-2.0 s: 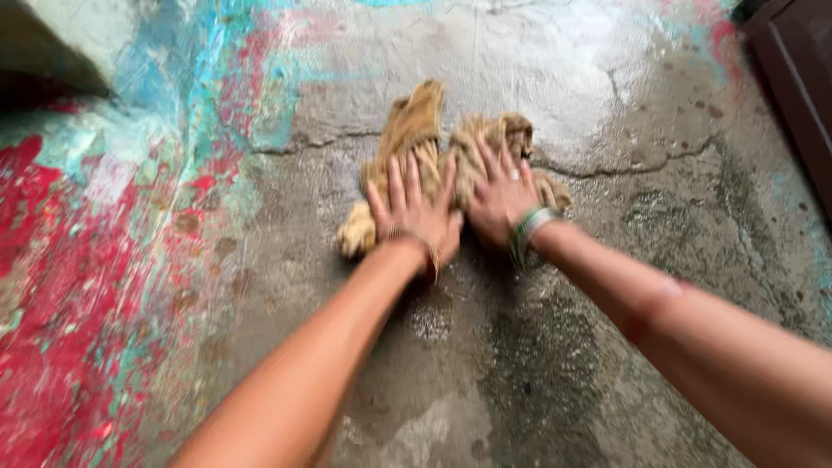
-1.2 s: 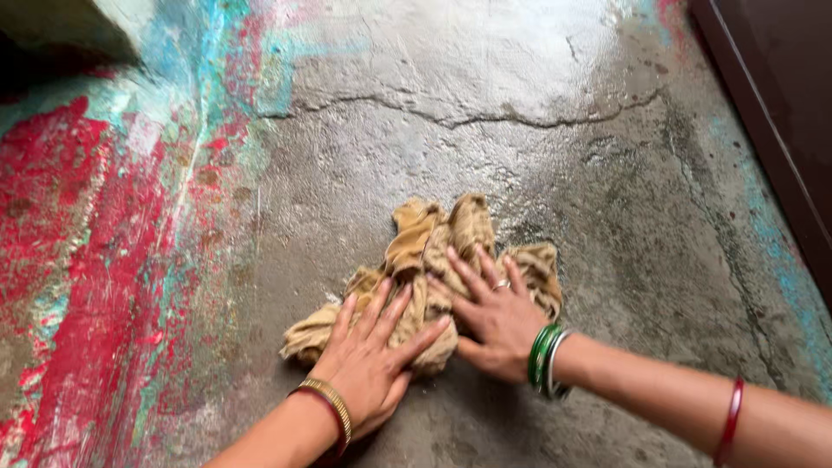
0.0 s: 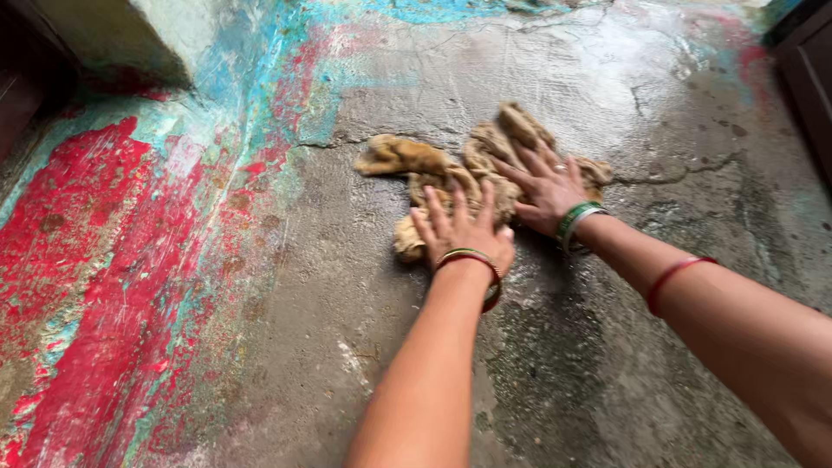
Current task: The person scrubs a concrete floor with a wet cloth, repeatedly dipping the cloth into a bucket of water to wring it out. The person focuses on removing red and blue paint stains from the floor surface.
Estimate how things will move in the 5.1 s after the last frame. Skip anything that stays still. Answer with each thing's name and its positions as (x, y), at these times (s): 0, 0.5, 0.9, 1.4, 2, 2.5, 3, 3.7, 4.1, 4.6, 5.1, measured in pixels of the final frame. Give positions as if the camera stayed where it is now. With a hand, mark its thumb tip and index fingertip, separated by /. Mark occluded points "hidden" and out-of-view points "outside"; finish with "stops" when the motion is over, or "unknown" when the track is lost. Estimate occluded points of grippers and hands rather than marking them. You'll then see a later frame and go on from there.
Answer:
tan cleaning cloth: (478, 179) (586, 272) (571, 232) (565, 304) (247, 289) (241, 275) outside outside outside (223, 388) outside
left hand: (507, 229)/(488, 179) (575, 330)/(588, 280) (562, 273)/(574, 224) (544, 368)/(567, 303) (243, 390)/(228, 311) (214, 322)/(223, 283) outside outside outside (264, 411)/(189, 389) outside
right hand: (508, 210)/(495, 162) (587, 325)/(594, 269) (576, 269)/(586, 246) (584, 355)/(586, 307) (286, 325)/(250, 263) (276, 301)/(267, 268) (69, 462)/(43, 410) outside outside (269, 380)/(231, 343) outside/(48, 455)

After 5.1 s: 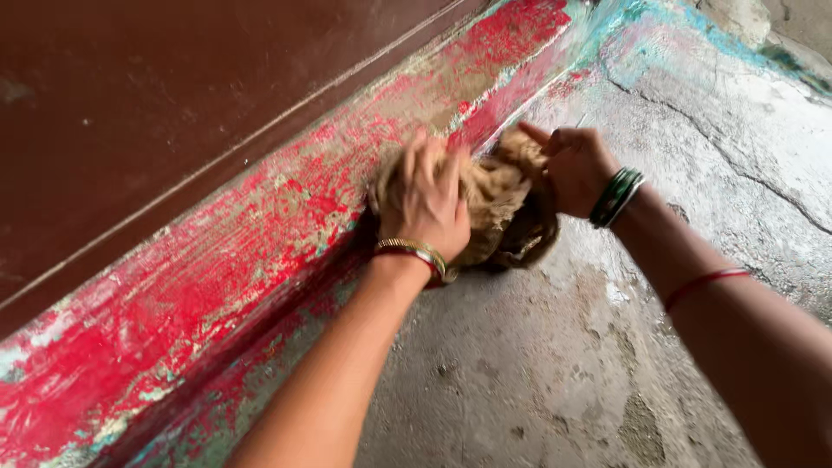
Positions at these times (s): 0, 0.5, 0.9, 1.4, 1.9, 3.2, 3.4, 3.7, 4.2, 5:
tan cleaning cloth: (478, 202) (461, 221) (578, 229) (540, 253) (602, 288) (552, 270) (552, 228) (532, 264) (591, 304) (644, 316)
left hand: (451, 199)/(460, 154) (476, 260)/(453, 213) (567, 269)/(573, 228) (532, 289)/(529, 260) (598, 320)/(592, 292) (554, 311)/(539, 262) (551, 244)/(537, 214) (515, 288)/(498, 268) (595, 330)/(571, 296) (636, 333)/(611, 307)
right hand: (539, 139)/(509, 124) (462, 216)/(482, 175) (594, 239)/(610, 215) (540, 270)/(556, 244) (616, 317)/(631, 285) (555, 314)/(562, 259) (545, 253)/(565, 215) (526, 301)/(546, 251) (594, 347)/(603, 290) (647, 341)/(664, 296)

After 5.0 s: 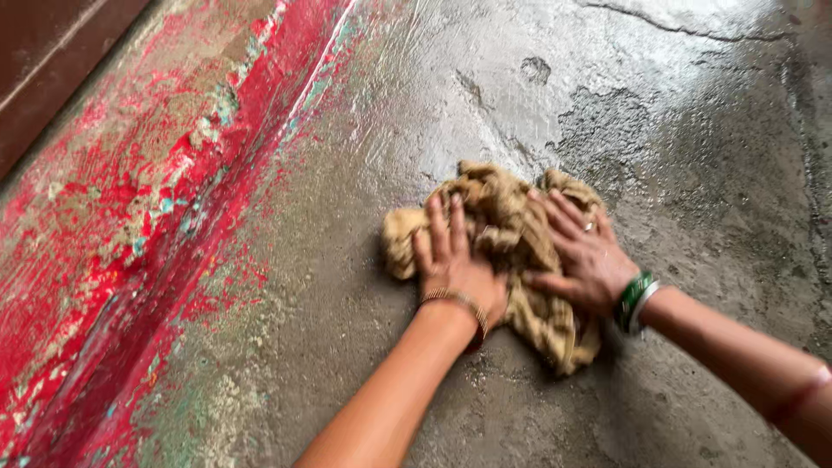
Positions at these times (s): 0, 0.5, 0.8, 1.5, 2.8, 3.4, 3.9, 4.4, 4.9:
tan cleaning cloth: (507, 250) (351, 220) (473, 119) (678, 331) (591, 212) (655, 262) (554, 141) (513, 246) (567, 216)
left hand: (505, 277)/(473, 254) (355, 267)/(312, 219) (486, 143)/(440, 105) (660, 393)/(663, 312) (599, 284)/(576, 204) (655, 351)/(662, 255) (533, 186)/(493, 130) (520, 303)/(484, 259) (576, 266)/(543, 223)
right hand: (519, 281)/(520, 211) (361, 255)/(351, 187) (486, 132)/(500, 84) (674, 385)/(674, 369) (599, 268)/(614, 206) (655, 328)/(681, 280) (553, 166)/(597, 136) (551, 314)/(546, 264) (581, 254)/(588, 225)

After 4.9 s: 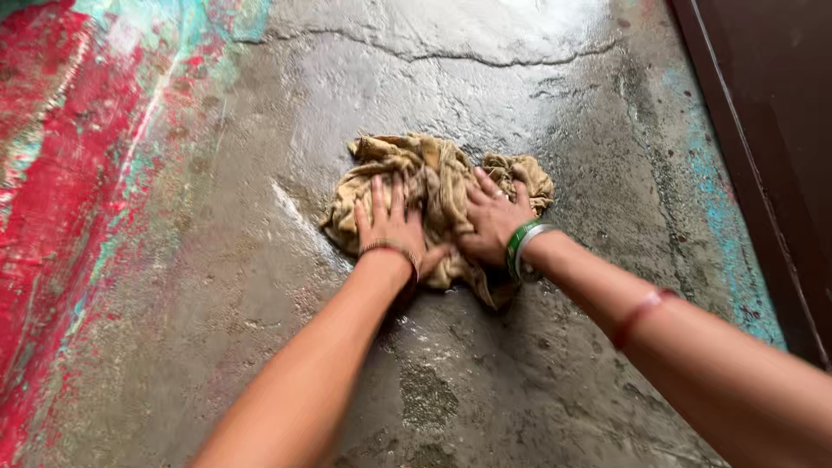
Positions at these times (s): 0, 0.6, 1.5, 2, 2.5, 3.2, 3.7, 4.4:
tan cleaning cloth: (435, 208) (468, 224) (582, 360) (571, 336) (548, 324) (401, 325) (306, 193) (430, 284)
left hand: (456, 262)/(415, 223) (482, 280)/(441, 234) (608, 461)/(559, 339) (562, 449)/(558, 328) (537, 436)/(519, 325) (417, 431)/(365, 342) (318, 258)/(264, 180) (482, 358)/(408, 289)
right hand: (461, 244)/(465, 208) (487, 267)/(500, 235) (602, 432)/(596, 362) (569, 428)/(614, 384) (556, 421)/(595, 359) (407, 409)/(422, 316) (303, 234)/(322, 163) (476, 347)/(463, 282)

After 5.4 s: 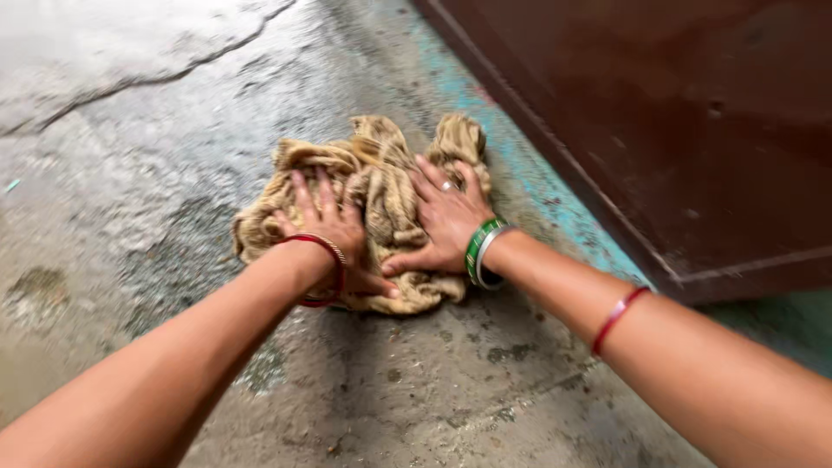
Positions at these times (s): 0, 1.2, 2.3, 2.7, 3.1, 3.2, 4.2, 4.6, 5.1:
tan cleaning cloth: (374, 211) (465, 213) (435, 222) (340, 221) (432, 227) (432, 226) (448, 229) (463, 209) (467, 213)
left hand: (398, 299)/(344, 189) (443, 276)/(467, 167) (394, 319)/(392, 201) (281, 214)/(276, 190) (423, 231)/(409, 180) (436, 237)/(419, 179) (470, 294)/(453, 218) (498, 261)/(473, 198) (476, 266)/(457, 202)
right hand: (391, 273)/(432, 212) (471, 301)/(527, 282) (408, 294)/(471, 274) (356, 243)/(376, 228) (437, 260)/(438, 209) (436, 260)/(430, 210) (472, 292)/(464, 244) (491, 260)/(482, 218) (469, 266)/(468, 226)

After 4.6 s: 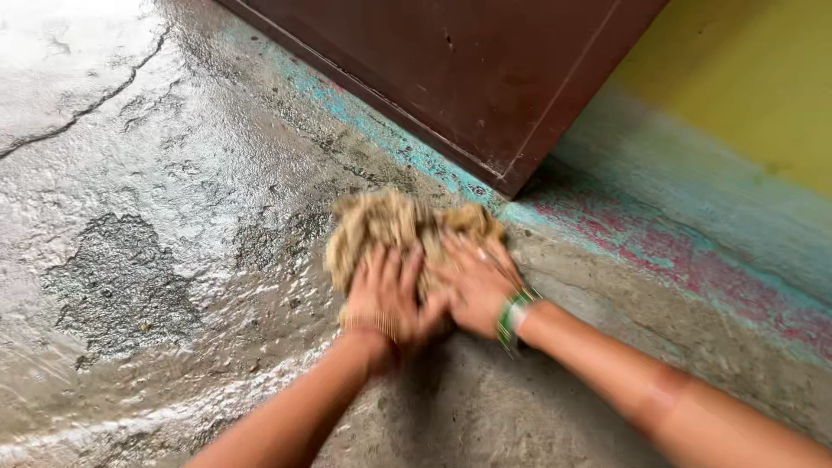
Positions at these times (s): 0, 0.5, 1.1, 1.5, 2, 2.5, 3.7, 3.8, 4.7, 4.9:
tan cleaning cloth: (410, 254) (415, 256) (325, 281) (316, 248) (303, 221) (482, 254) (552, 239) (566, 258) (579, 355) (543, 313)
left hand: (451, 291)/(416, 241) (434, 302)/(403, 249) (337, 330)/(308, 270) (334, 277)/(302, 235) (331, 227)/(302, 184) (527, 293)/(499, 238) (550, 237)/(517, 184) (566, 254)/(529, 201) (595, 378)/(551, 298) (582, 321)/(517, 263)
right hand: (448, 293)/(431, 257) (430, 303)/(422, 267) (340, 333)/(326, 291) (342, 297)/(319, 251) (331, 253)/(313, 210) (520, 304)/(505, 256) (541, 253)/(570, 181) (552, 256)/(585, 182) (557, 406)/(568, 316) (531, 335)/(541, 286)

